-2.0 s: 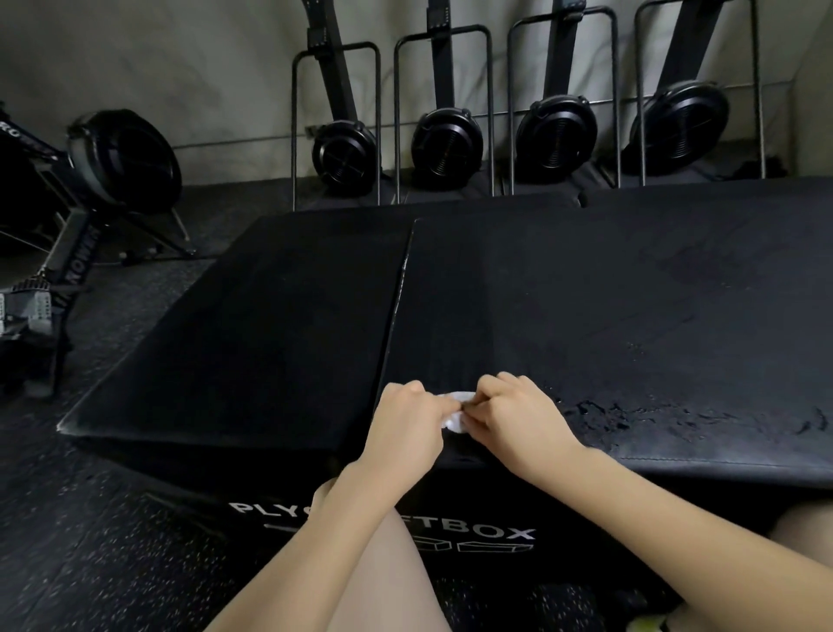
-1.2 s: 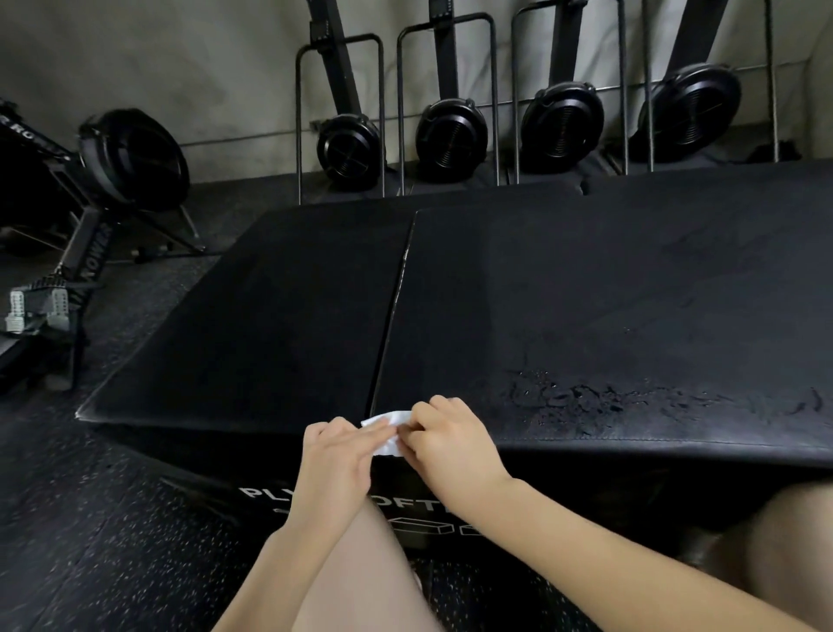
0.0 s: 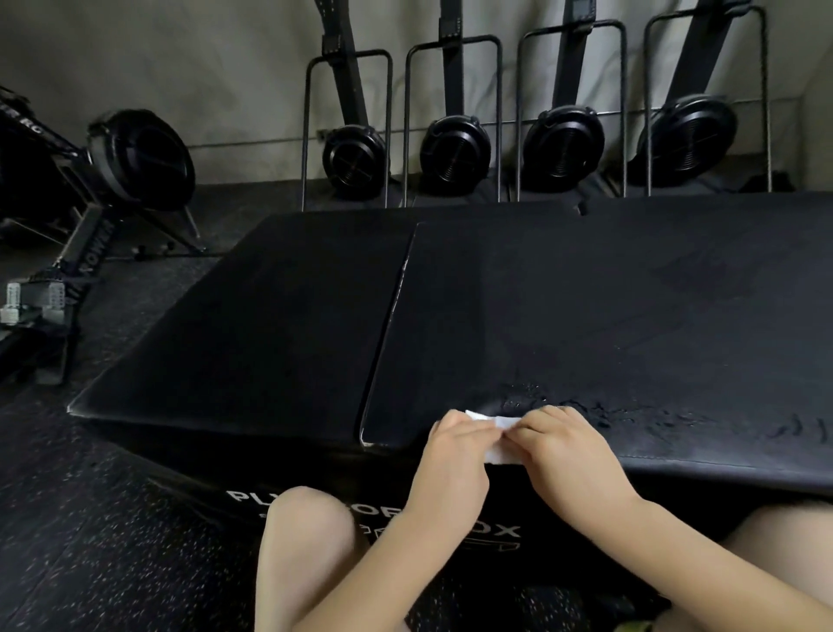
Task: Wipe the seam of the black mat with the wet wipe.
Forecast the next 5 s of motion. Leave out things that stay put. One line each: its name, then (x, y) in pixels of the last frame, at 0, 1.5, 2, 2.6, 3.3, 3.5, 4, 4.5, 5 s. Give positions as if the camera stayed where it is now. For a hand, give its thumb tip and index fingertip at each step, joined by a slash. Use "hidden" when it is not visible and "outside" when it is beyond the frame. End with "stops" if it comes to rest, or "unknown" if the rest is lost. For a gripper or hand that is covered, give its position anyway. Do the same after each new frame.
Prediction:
white wet wipe: (498, 437) (503, 392) (501, 365) (503, 332) (503, 319) (505, 310) (501, 309) (504, 309) (501, 270)
left hand: (480, 448)/(515, 434) (473, 395)/(506, 391) (479, 373)/(505, 373) (490, 342)/(505, 338) (489, 320)/(507, 318) (486, 311)/(503, 308) (493, 314)/(516, 304) (484, 310)/(498, 302) (486, 270)/(503, 270)
right hand: (532, 456)/(522, 452) (517, 398)/(516, 410) (505, 363)/(511, 380) (523, 358)/(526, 359) (510, 321)/(514, 326) (501, 313)/(507, 319) (506, 310)/(514, 321) (512, 313)/(522, 322) (507, 272)/(513, 278)

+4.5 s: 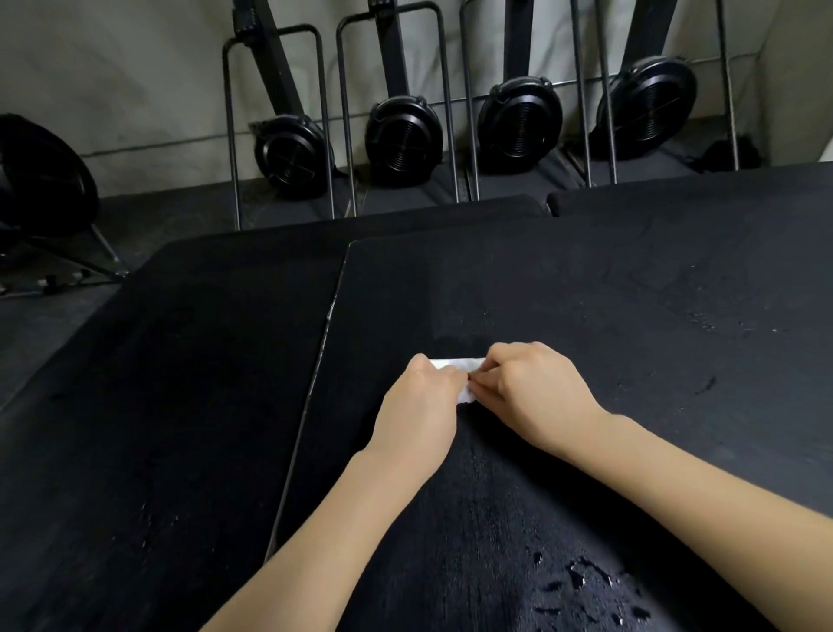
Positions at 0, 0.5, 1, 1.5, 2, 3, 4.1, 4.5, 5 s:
white wet wipe: (463, 378) (456, 309) (455, 317) (454, 295) (450, 264) (475, 241) (524, 375) (513, 339) (527, 405)
left hand: (435, 385)/(454, 368) (434, 317)/(459, 311) (435, 326)/(448, 317) (430, 292)/(445, 299) (426, 269)/(446, 264) (461, 245)/(467, 253) (501, 393)/(520, 383) (490, 345)/(525, 332) (505, 412)/(537, 393)
right hand: (476, 382)/(490, 393) (465, 310)/(475, 315) (476, 327)/(483, 336) (449, 296)/(473, 304) (455, 263)/(466, 271) (479, 245)/(498, 246) (541, 374)/(550, 393) (515, 337)/(524, 344) (539, 402)/(556, 426)

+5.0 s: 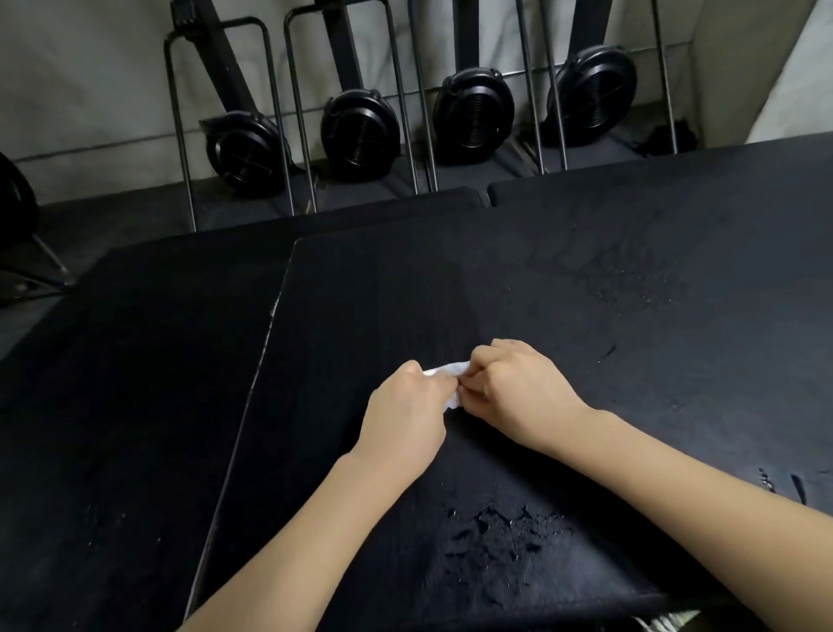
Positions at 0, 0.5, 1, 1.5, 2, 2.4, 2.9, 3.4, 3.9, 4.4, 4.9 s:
white wet wipe: (452, 383) (460, 439) (465, 474) (438, 602) (519, 598) (563, 543) (535, 449) (581, 578) (519, 364) (516, 367) (496, 317)
left hand: (431, 391)/(460, 372) (438, 442)/(470, 422) (433, 490)/(490, 450) outside/(461, 601) outside/(530, 625) outside/(574, 615) (527, 471)/(548, 447) (573, 599)/(599, 561) (501, 386)/(519, 368) (502, 381)/(524, 354) (482, 326)/(507, 307)
right hand: (461, 379)/(479, 400) (470, 441)/(493, 457) (472, 476)/(502, 496) (453, 599)/(463, 592) (537, 601)/(542, 596) (586, 549)/(586, 555) (552, 453)/(559, 466) (605, 584)/(594, 580) (528, 376)/(531, 383) (529, 374)/(545, 389) (505, 318)/(516, 331)

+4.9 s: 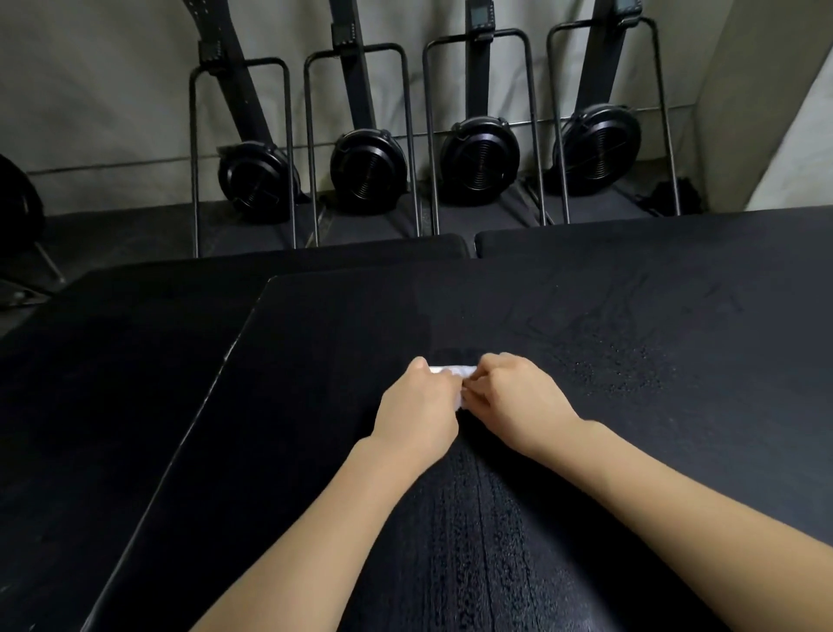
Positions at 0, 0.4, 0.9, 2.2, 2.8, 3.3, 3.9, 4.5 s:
white wet wipe: (457, 383) (454, 375) (451, 345) (436, 286) (443, 271) (468, 289) (483, 284) (510, 387)
left hand: (439, 394)/(469, 374) (441, 380)/(462, 357) (436, 353)/(450, 345) (425, 288)/(439, 280) (435, 275)/(435, 282) (461, 294)/(462, 296) (476, 284)/(482, 289) (504, 386)/(514, 368)
right hand: (467, 385)/(479, 400) (462, 378)/(471, 394) (459, 350)/(470, 364) (439, 288)/(455, 294) (442, 275)/(463, 281) (467, 287)/(476, 296) (483, 288)/(506, 293) (505, 392)/(545, 399)

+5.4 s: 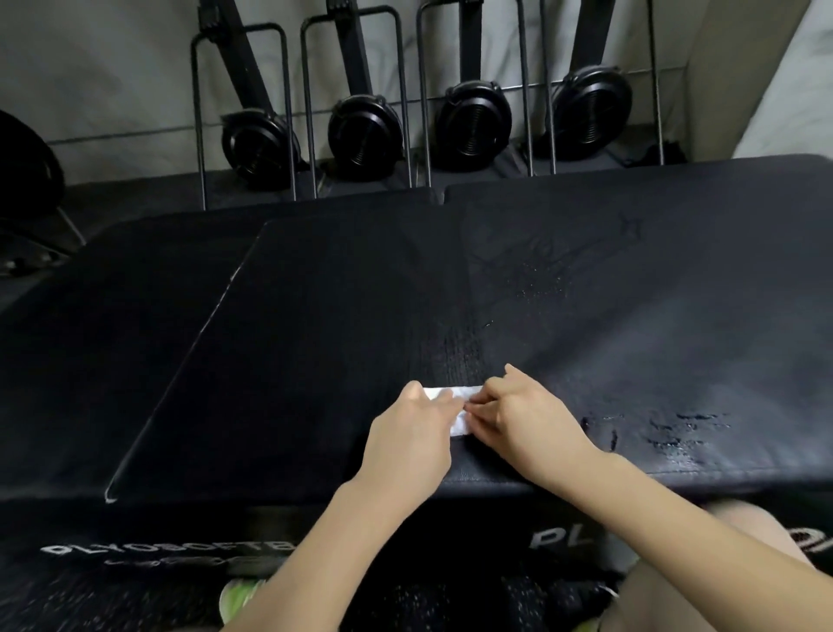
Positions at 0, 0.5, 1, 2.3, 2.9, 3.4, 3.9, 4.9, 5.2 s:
white wet wipe: (458, 408) (458, 427) (449, 439) (171, 487) (453, 484) (313, 485) (116, 490) (469, 467) (457, 443)
left hand: (436, 417)/(459, 396) (439, 434)/(456, 418) (440, 448)/(457, 424) (161, 533)/(169, 491) (450, 493)/(462, 462) (320, 504)/(324, 494) (118, 525)/(125, 491) (483, 496)/(492, 465) (448, 442)/(455, 415)
right hand: (470, 407)/(475, 422) (473, 422)/(473, 433) (465, 433)/(466, 440) (206, 525)/(195, 502) (489, 496)/(475, 493) (349, 492)/(344, 495) (155, 525)/(147, 511) (494, 481)/(486, 482) (486, 450)/(476, 440)

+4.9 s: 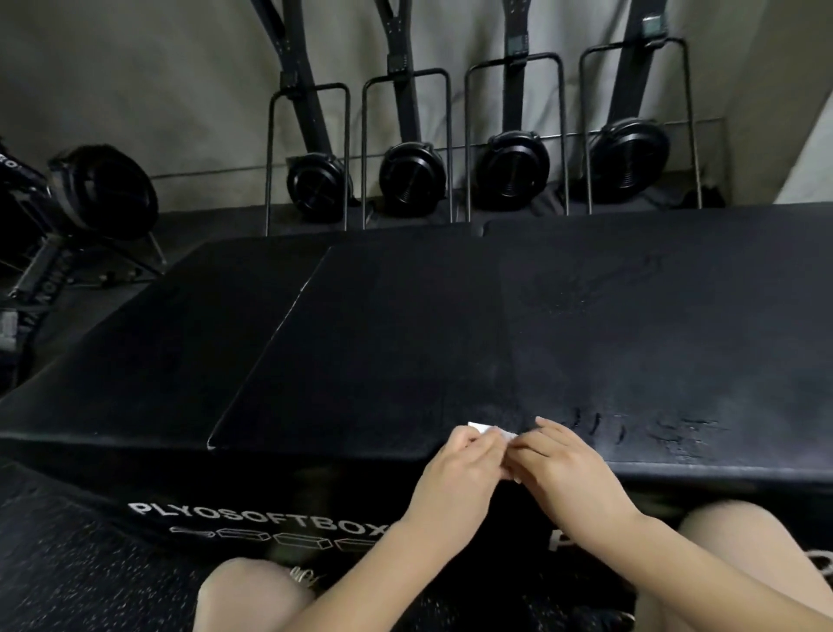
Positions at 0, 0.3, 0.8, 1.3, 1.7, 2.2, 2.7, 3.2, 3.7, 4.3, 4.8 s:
white wet wipe: (496, 439) (487, 418) (477, 419) (477, 419) (477, 419) (477, 419) (477, 419) (380, 446) (456, 480) (449, 395) (457, 410)
black mat: (547, 339) (547, 339) (547, 339) (547, 339) (547, 335) (544, 307) (523, 360) (500, 357) stops
left hand: (506, 463)/(515, 442) (479, 419)/(486, 400) (495, 457)/(491, 471) (558, 492)/(569, 454) (518, 485)/(543, 469) (467, 409)/(484, 402) (457, 514)/(464, 499) (379, 436)/(386, 431) (455, 485)/(444, 491) (438, 398)/(441, 404) (429, 434)/(449, 428)
right hand: (516, 457)/(510, 460) (511, 428)/(502, 420) (593, 470)/(586, 480) (582, 474)/(587, 485) (588, 455)/(579, 432) (539, 394)/(530, 372) (487, 499)/(490, 482) (394, 434)/(393, 435) (460, 487)/(458, 481) (459, 397)/(456, 400) (465, 419)/(461, 413)

